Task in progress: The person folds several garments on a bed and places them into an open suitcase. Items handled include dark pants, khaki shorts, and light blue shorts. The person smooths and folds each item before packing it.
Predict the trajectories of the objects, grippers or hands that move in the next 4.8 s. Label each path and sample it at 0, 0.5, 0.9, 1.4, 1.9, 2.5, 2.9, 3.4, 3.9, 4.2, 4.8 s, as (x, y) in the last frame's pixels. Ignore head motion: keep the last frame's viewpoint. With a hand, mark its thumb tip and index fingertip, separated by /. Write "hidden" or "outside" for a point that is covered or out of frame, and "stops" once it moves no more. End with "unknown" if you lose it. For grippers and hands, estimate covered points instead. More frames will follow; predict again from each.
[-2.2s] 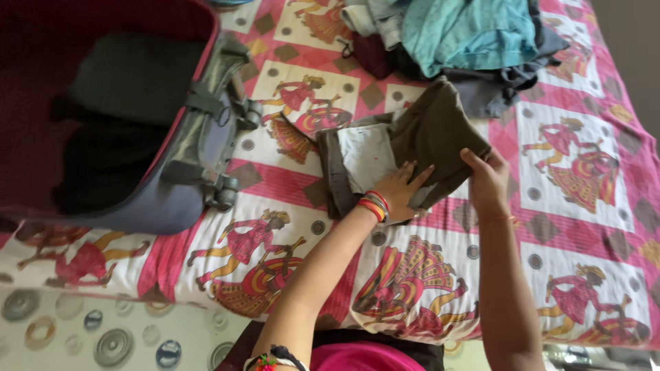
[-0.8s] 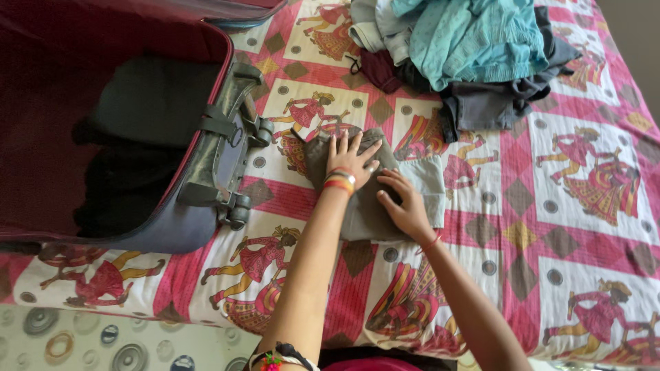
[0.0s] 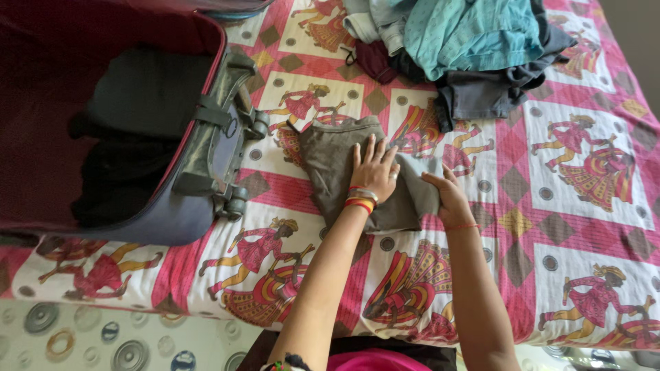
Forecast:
khaki shorts with pale grey panel: (369, 175) (359, 171) (359, 173) (357, 179) (358, 175) (356, 150) (345, 152) (351, 157) (347, 172) (340, 171) (348, 139)
left hand: (395, 166)/(394, 147) (390, 164)/(387, 141) (380, 149)/(388, 141) (391, 188)/(404, 182) (366, 146)/(385, 137) (330, 157)/(338, 153) (300, 164)/(294, 159) (323, 168)/(328, 187) (321, 174)/(320, 178) (316, 176)/(320, 171) (314, 129)/(321, 125)
right hand: (428, 172)/(430, 160) (361, 201)/(360, 191) (394, 193)/(411, 197) (392, 201)/(399, 196) (404, 194)/(404, 182) (358, 213)/(353, 181) (356, 173)/(367, 140) (377, 147)/(396, 132) (379, 175)/(374, 169) (381, 175)/(370, 170) (367, 162)/(363, 149)

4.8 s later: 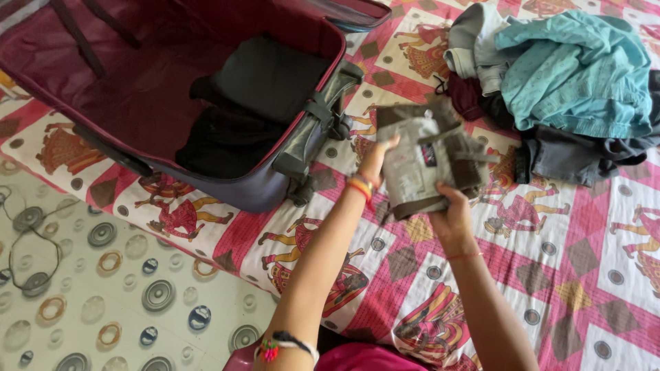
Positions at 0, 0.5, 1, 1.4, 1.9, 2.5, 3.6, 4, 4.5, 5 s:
khaki shorts with pale grey panel: (428, 158) (376, 84) (243, 86) (216, 115) (209, 124) (213, 134) (208, 140) (210, 143) (214, 149) (214, 149)
left hand: (399, 140)/(404, 139) (334, 49)/(322, 41) (198, 77)/(169, 81) (167, 121)/(133, 119) (178, 129)/(109, 105) (194, 124)/(151, 103) (233, 175)/(232, 112) (241, 184)/(238, 121) (274, 108)/(265, 73) (394, 145)/(400, 119)
right hand: (441, 185)/(440, 171) (402, 118)/(403, 100) (276, 93)/(305, 47) (250, 125)/(264, 73) (253, 144)/(262, 113) (261, 156)/(233, 114) (261, 171)/(246, 140) (273, 176)/(252, 150) (281, 125)/(274, 99) (382, 157)/(385, 130)

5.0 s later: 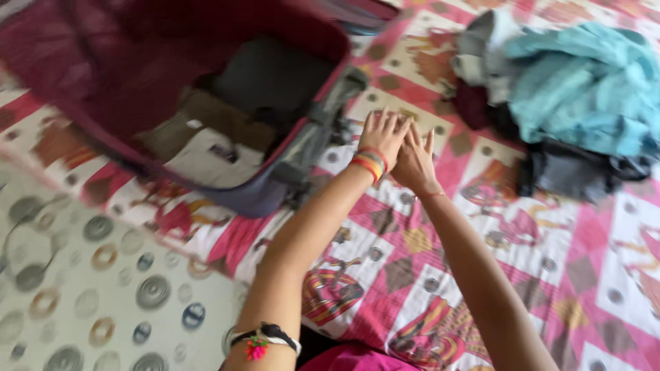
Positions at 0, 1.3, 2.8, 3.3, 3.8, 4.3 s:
light blue patterned shorts: (586, 91) (586, 91) (507, 147) (494, 138) (482, 147) (478, 146)
left hand: (397, 145)/(404, 119) (464, 165)/(464, 143) (401, 160)/(402, 156) (397, 173)/(410, 151) (366, 138)/(364, 141) (392, 167)/(391, 145)
right hand: (385, 158)/(389, 130) (507, 140)/(522, 127) (480, 203)/(504, 194) (484, 190)/(497, 189) (452, 207)/(474, 190) (450, 207)/(459, 188)

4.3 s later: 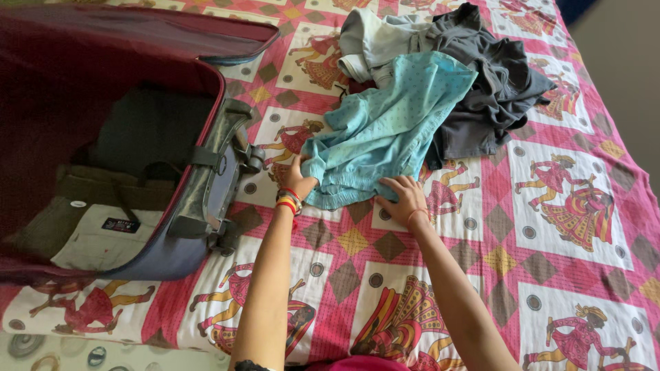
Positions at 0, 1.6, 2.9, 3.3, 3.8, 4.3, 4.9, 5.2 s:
light blue patterned shorts: (387, 134) (396, 128) (377, 178) (379, 179) (371, 187) (375, 186) (370, 174) (373, 172)
left hand: (317, 177)/(309, 155) (305, 95)/(312, 84) (305, 154)/(291, 137) (309, 128)/(307, 106) (311, 123)/(303, 115) (308, 111)/(299, 106) (358, 92)/(362, 77) (370, 91)/(371, 71)
right hand: (379, 198)/(381, 179) (477, 111)/(470, 98) (414, 155)/(419, 141) (413, 118)/(412, 95) (406, 110)/(405, 99) (414, 99)/(421, 95) (370, 109)/(377, 95) (391, 109)/(396, 91)

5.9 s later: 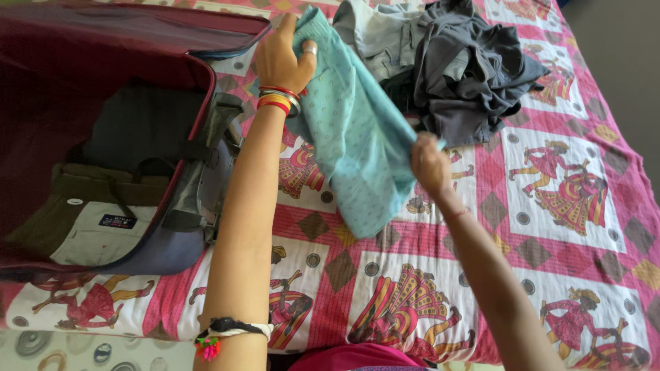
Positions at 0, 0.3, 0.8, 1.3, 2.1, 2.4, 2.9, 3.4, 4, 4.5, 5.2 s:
light blue patterned shorts: (356, 129) (338, 135) (330, 133) (333, 131) (374, 105) (361, 165) (360, 170) (357, 172) (364, 171) (362, 171) (364, 178)
left hand: (311, 41)/(299, 26) (311, 44)/(300, 29) (301, 43)/(289, 28) (288, 38)/(278, 24) (276, 118)/(266, 86) (268, 197)/(279, 187) (332, 176)/(330, 160) (345, 197)/(340, 147) (337, 172)/(332, 147) (333, 184)/(324, 153) (329, 153)/(323, 129)
right hand: (421, 140)/(420, 139) (374, 186)/(371, 177) (376, 169)/(368, 164) (384, 179)/(381, 178) (473, 133)/(475, 122) (436, 206)/(433, 200) (405, 176)/(402, 174) (388, 117)/(393, 111) (377, 164)/(385, 139) (398, 185)/(407, 159) (391, 133)/(395, 113)

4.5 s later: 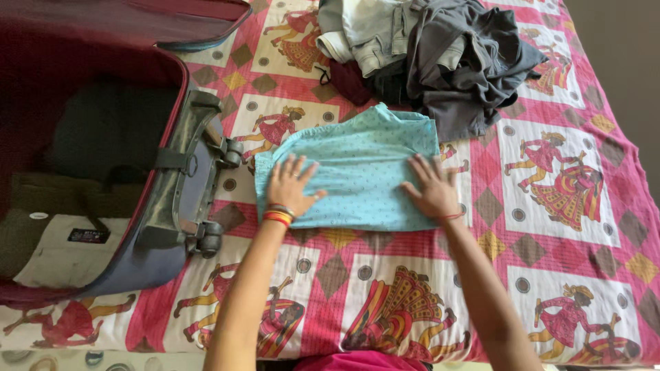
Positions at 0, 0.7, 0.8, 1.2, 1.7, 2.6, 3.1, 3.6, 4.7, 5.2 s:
light blue patterned shorts: (356, 175) (358, 182) (356, 185) (351, 184) (359, 186) (370, 187) (335, 183) (335, 179) (329, 196) (299, 131)
left hand: (326, 189)/(316, 157) (321, 156)/(315, 131) (321, 157)/(313, 132) (329, 156)/(332, 123) (377, 185)/(370, 151) (380, 172)/(379, 172) (310, 159)/(308, 157) (304, 181)/(289, 182) (302, 193)/(287, 188) (264, 120)/(243, 104)
right hand: (393, 190)/(403, 163) (386, 135)/(389, 114) (385, 135)/(386, 117) (386, 195)/(390, 182) (430, 168)/(446, 156) (426, 155)/(421, 154) (308, 162)/(313, 148) (297, 195)/(302, 163) (360, 177)/(350, 177) (336, 120)/(316, 108)

